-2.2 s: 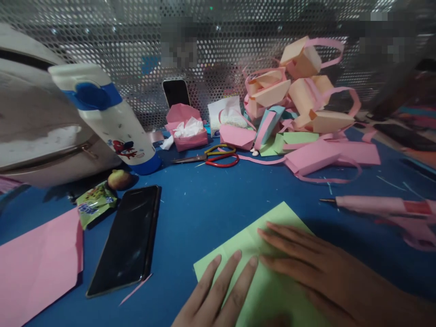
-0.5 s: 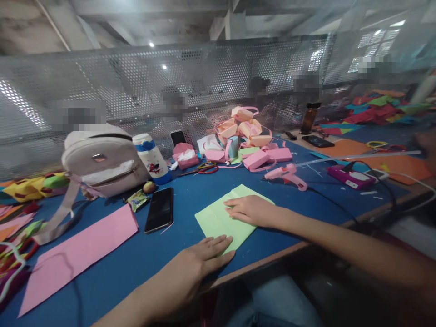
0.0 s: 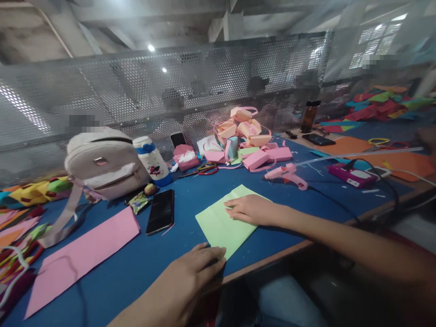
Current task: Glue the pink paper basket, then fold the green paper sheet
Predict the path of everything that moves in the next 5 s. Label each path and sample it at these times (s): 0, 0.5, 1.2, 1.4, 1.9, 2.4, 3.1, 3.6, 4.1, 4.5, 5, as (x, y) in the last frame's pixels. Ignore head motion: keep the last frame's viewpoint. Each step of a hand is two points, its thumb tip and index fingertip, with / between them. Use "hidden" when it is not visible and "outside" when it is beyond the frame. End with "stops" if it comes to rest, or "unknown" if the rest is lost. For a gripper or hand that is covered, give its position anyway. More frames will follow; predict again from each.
left hand: (202, 283)/(236, 262) (231, 264)/(249, 236) (233, 257)/(248, 239) (226, 227)/(235, 222) (204, 196)/(206, 204) (206, 198)/(207, 206) (207, 199)/(209, 203) (207, 199)/(209, 202) (205, 197)/(208, 199) stops

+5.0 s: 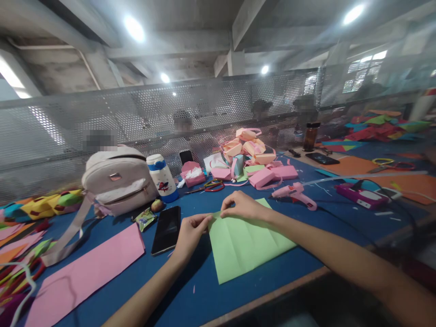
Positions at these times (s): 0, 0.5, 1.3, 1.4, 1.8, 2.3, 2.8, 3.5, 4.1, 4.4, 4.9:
green paper sheet: (247, 237) (244, 240) (242, 241) (242, 241) (241, 243) (239, 238) (239, 242) stops
left hand: (216, 216)/(218, 216) (218, 220)/(219, 221) (216, 216)/(216, 220) (216, 216)/(216, 219) (215, 221)/(216, 222) (214, 216)/(212, 218) (212, 223)/(215, 223) (213, 224)/(216, 223) (211, 226)/(216, 224) (207, 227)/(217, 224) (206, 227)/(216, 224)

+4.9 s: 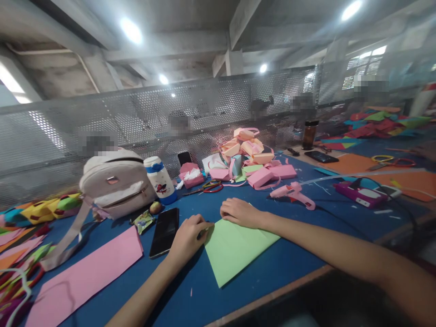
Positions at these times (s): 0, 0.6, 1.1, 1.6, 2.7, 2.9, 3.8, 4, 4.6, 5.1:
green paper sheet: (236, 243) (237, 242) (236, 239) (237, 239) (236, 235) (236, 235) (236, 233) (238, 235) (242, 205) (227, 204)
left hand: (204, 229)/(214, 226) (217, 236)/(224, 233) (216, 277)/(243, 269) (211, 281)/(247, 279) (249, 262)/(275, 242) (254, 261)/(279, 239) (265, 256)/(280, 239) (254, 257)/(261, 240) (219, 211)/(225, 212) (217, 208)/(217, 201)
right hand: (223, 218)/(225, 219) (221, 221)/(221, 221) (222, 219)/(219, 220) (222, 219)/(219, 220) (220, 221)/(220, 221) (219, 220)/(220, 221) (221, 220)/(221, 221) (221, 221)/(221, 223) (244, 174)/(234, 183) (240, 180)/(235, 180)

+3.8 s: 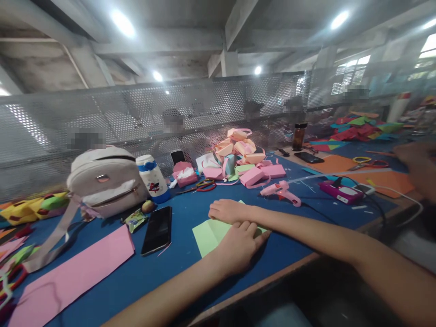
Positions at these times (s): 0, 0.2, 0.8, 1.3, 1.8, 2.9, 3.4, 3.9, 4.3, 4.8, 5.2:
green paper sheet: (227, 230) (229, 231) (232, 202) (218, 202) (223, 233) (232, 252) (233, 253) (232, 249) (223, 233) (222, 238) (232, 257)
left hand: (254, 250)/(267, 234) (243, 251)/(250, 235) (210, 208)/(216, 210) (208, 205)/(209, 199) (206, 199)/(206, 196) (214, 212)/(213, 215) (214, 213)/(213, 216) (213, 214)/(210, 219) (199, 203)/(199, 204) (196, 201)/(195, 202) (211, 208)/(209, 213)
right hand: (212, 218)/(213, 219) (213, 218)/(213, 220) (234, 172)/(225, 182) (231, 179)/(226, 179) (221, 204)/(223, 203) (219, 212)/(219, 205) (218, 213)/(218, 207) (219, 207)/(219, 203) (225, 193)/(223, 190) (223, 196)/(225, 196) (219, 210)/(218, 212)

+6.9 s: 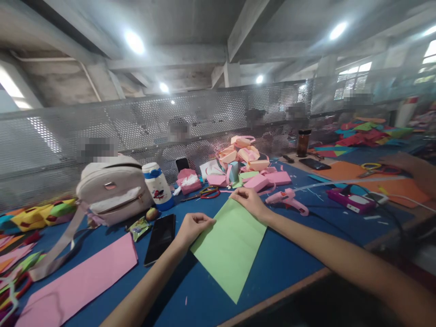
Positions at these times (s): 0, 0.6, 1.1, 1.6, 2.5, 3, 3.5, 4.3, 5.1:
green paper sheet: (232, 242) (225, 226) (226, 223) (227, 220) (218, 235) (220, 238) (226, 246) (227, 271) (210, 254)
left hand: (213, 219)/(212, 222) (196, 209)/(196, 209) (185, 202)/(185, 202) (212, 213)/(209, 199) (201, 205)/(203, 213) (205, 209)/(205, 215) (210, 214)/(210, 217) (224, 228)/(219, 237) (207, 218)/(206, 221)
right hand: (230, 195)/(232, 200) (234, 187)/(233, 187) unknown

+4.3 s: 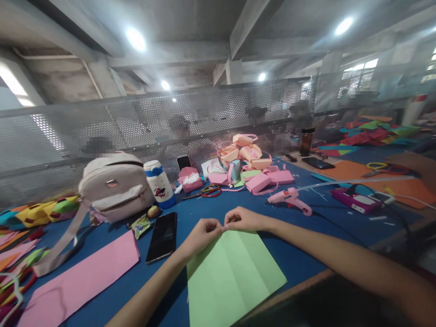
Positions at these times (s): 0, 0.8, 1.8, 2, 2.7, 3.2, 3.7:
green paper sheet: (229, 270) (211, 253) (214, 253) (216, 252) (210, 234) (207, 233) (210, 224)
left hand: (226, 226)/(220, 235) (208, 217)/(207, 219) (212, 215)/(210, 219) (211, 213)/(211, 216) (190, 194)/(195, 209) (185, 195)/(190, 213) unknown
right hand: (223, 230)/(227, 231) (227, 207)/(232, 210) (225, 212)/(229, 214) (224, 212)/(229, 215) (226, 205)/(229, 209) (225, 205)/(231, 210) (229, 202)/(228, 202)

